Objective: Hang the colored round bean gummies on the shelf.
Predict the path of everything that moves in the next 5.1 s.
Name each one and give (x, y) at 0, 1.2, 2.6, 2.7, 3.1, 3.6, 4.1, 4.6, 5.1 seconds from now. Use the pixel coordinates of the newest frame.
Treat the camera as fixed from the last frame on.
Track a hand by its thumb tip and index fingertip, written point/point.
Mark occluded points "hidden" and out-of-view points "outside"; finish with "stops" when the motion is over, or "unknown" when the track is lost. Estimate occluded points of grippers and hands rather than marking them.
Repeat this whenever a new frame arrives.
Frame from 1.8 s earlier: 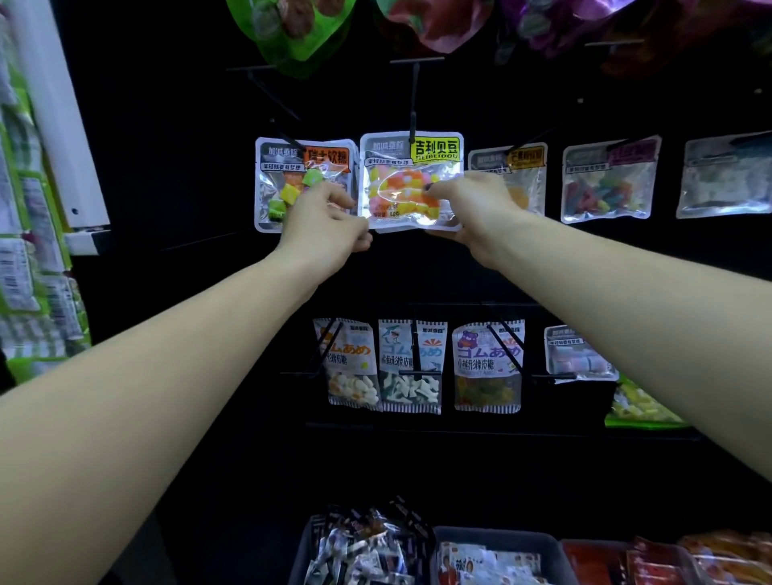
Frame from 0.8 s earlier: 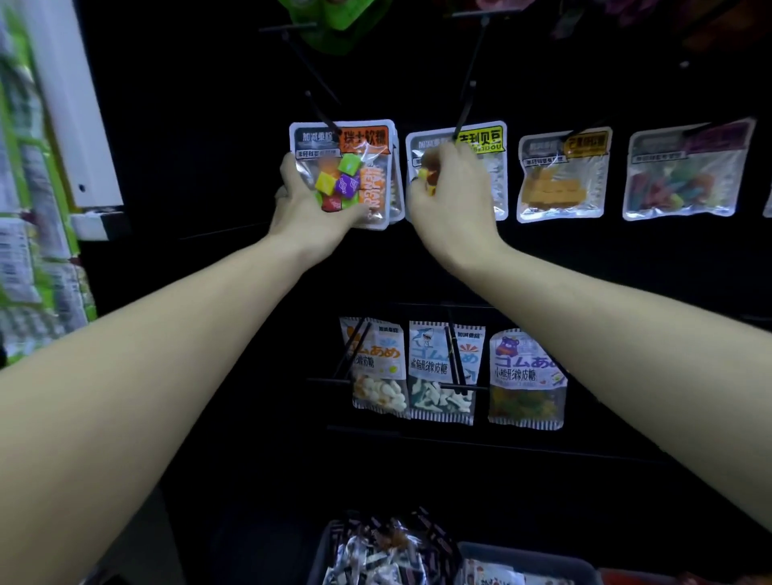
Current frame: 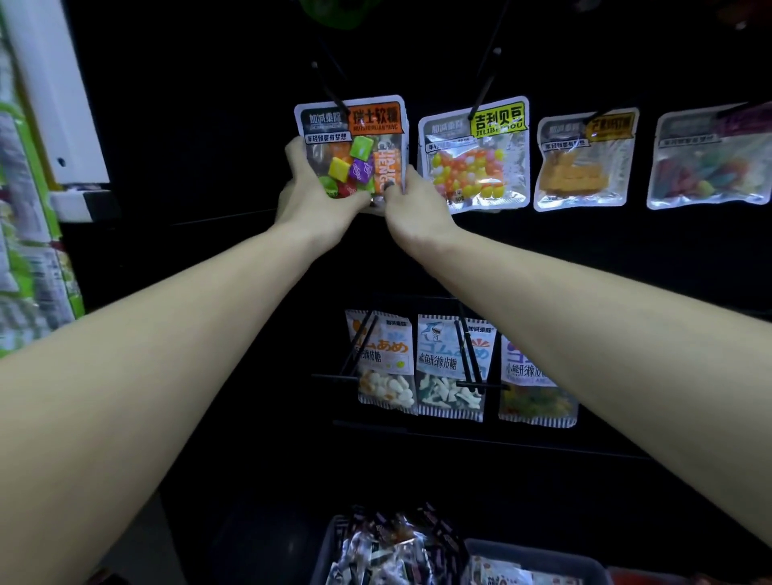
jelly bean packet with yellow label: hidden hidden hidden hidden outside outside outside outside (676, 443)
jelly bean packet with yellow label: hidden hidden hidden hidden hidden hidden hidden outside (433, 387)
left hand: (367, 193)/(306, 143) outside outside outside outside outside outside outside/(521, 552) (485, 408)/(406, 366)
right hand: (393, 185)/(388, 185) outside outside outside outside outside outside outside (602, 425)/(589, 369)

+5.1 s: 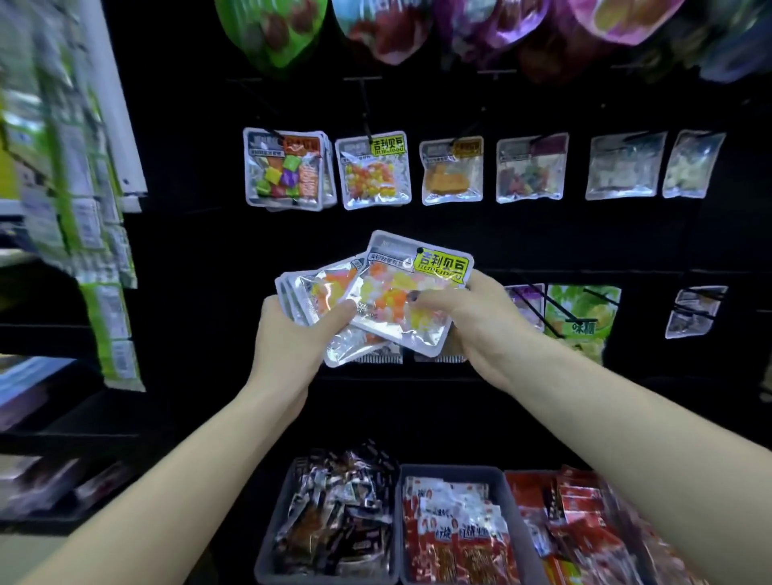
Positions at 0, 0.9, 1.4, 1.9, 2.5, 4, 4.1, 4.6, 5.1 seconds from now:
jelly bean packet with yellow label: (408, 293) (361, 154) (370, 167) (371, 170) (366, 172) hidden hidden hidden hidden
jelly bean packet with yellow label: (334, 302) (323, 244) (328, 248) (340, 250) (346, 261) (367, 158) (364, 159) (368, 165) (370, 170)
jelly bean packet with yellow label: hidden hidden hidden hidden hidden (318, 247) (320, 249) (327, 263) (329, 257)
left hand: (355, 304)/(323, 296) (322, 229)/(270, 217) (326, 237)/(281, 225) (341, 239)/(291, 227) (339, 243)/(304, 246) (319, 234)/(279, 220) (318, 236)/(278, 222) (330, 253)/(294, 243) (329, 245)/(294, 238)
right hand: (410, 308)/(411, 286) (373, 167)/(382, 155) (372, 169)/(390, 173) (382, 179)/(405, 199) (355, 268)/(355, 270) (375, 173)/(379, 154) (371, 173)/(375, 156) unknown

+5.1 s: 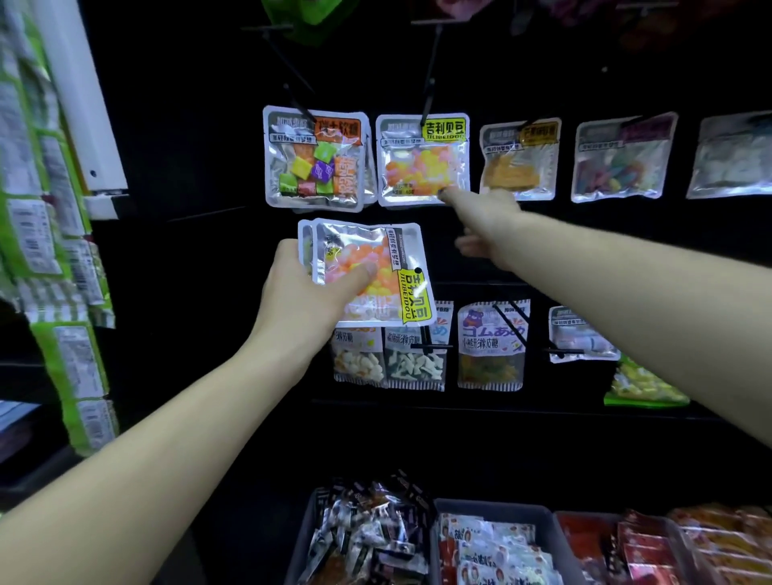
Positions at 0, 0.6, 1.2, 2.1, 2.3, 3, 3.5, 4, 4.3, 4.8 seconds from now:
jelly bean packet with yellow label: (374, 274) (410, 262) (423, 258) (427, 140) (426, 150) (420, 159) (430, 131) hidden hidden hidden
jelly bean packet with yellow label: hidden (320, 239) (330, 233) (367, 278) (369, 278) (361, 247) (383, 193) (424, 145) (432, 139) (423, 159)
left hand: (376, 259)/(327, 248) (391, 236)/(333, 230) (394, 240)/(342, 229) (379, 283)/(343, 258) (383, 283)/(347, 256) (356, 243)/(340, 226) (378, 220)/(359, 208) (408, 169)/(371, 144) (416, 163)/(377, 143) (408, 199)/(385, 142)
right hand: (438, 182)/(467, 203) (434, 280)/(450, 267) (439, 281)/(429, 275) (440, 166)/(446, 151) (434, 169)/(443, 162) (424, 181)/(450, 202) (432, 203)/(429, 205) (462, 149)/(460, 136) (460, 139)/(457, 135) (449, 157)/(455, 153)

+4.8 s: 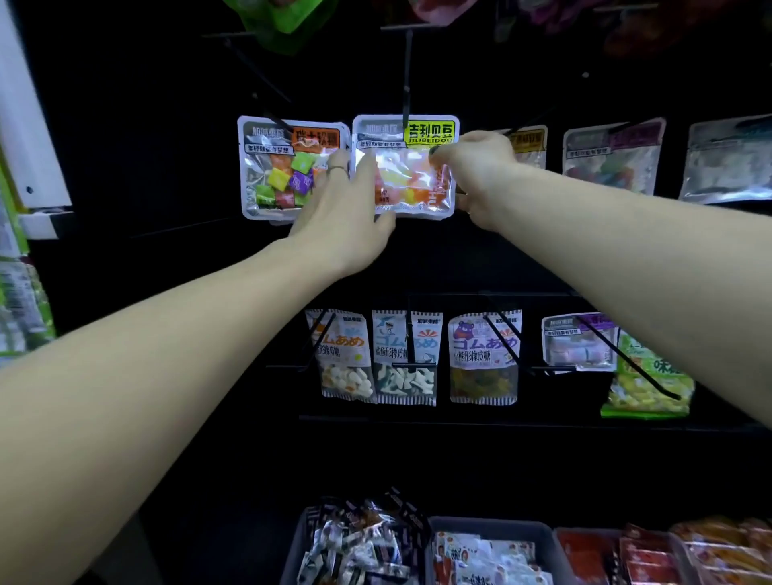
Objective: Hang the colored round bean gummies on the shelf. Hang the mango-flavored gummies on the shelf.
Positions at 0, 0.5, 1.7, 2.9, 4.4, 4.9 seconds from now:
left hand: (389, 209)/(365, 149) (408, 253)/(392, 188) outside outside outside outside
right hand: (432, 164)/(438, 160) (457, 202)/(472, 212) outside outside outside outside

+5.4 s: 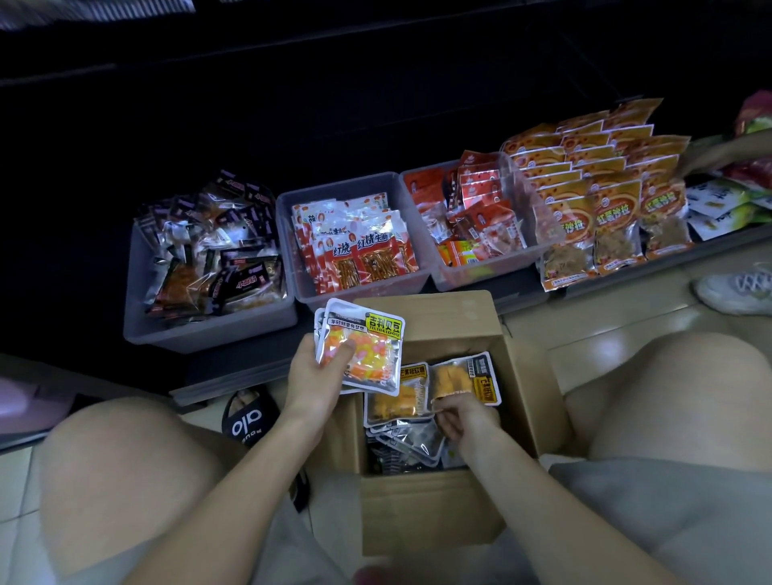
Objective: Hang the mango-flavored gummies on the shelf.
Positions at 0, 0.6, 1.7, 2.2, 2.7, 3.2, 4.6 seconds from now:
jelly bean packet with yellow label: (361, 346) (366, 347) (333, 331) (297, 179) hidden hidden hidden
mango gummy packet: (464, 382) (433, 388) (453, 379) (451, 185) outside hidden hidden
mango gummy packet: (398, 398) (398, 398) (433, 426) (393, 286) outside hidden hidden
left hand: (349, 338)/(342, 334) (353, 336)/(347, 338) (312, 327)/(304, 314) (289, 211)/(337, 220) unknown
right hand: (429, 412)/(438, 403) (411, 428)/(421, 416) (466, 391)/(454, 371) (486, 201)/(459, 174) outside unknown

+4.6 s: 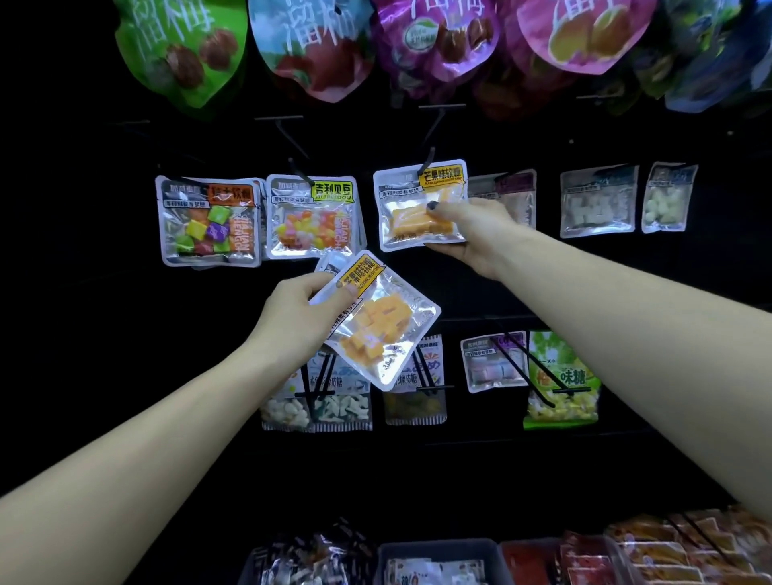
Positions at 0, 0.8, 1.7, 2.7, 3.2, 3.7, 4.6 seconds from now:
jelly bean packet with yellow label: (334, 263) (343, 262) (347, 307) (338, 308) (331, 302) (315, 276) (292, 207)
jelly bean packet with yellow label: hidden hidden hidden hidden hidden (324, 336) (244, 324)
mango gummy packet: (378, 320) (384, 314) (441, 228) (412, 211) (410, 211) (404, 209) (404, 209)
left hand: (356, 280)/(364, 297) (360, 276)/(357, 305) (353, 268)/(347, 291) (325, 299)/(331, 297) (324, 292)/(330, 288) (308, 257)/(287, 225) (221, 290)/(199, 261)
right hand: (428, 214)/(431, 213) (417, 226)/(438, 242) (460, 239)/(468, 228) (417, 219)/(438, 217) (412, 239)/(428, 254) (331, 288)/(340, 291) (305, 213)/(314, 207)

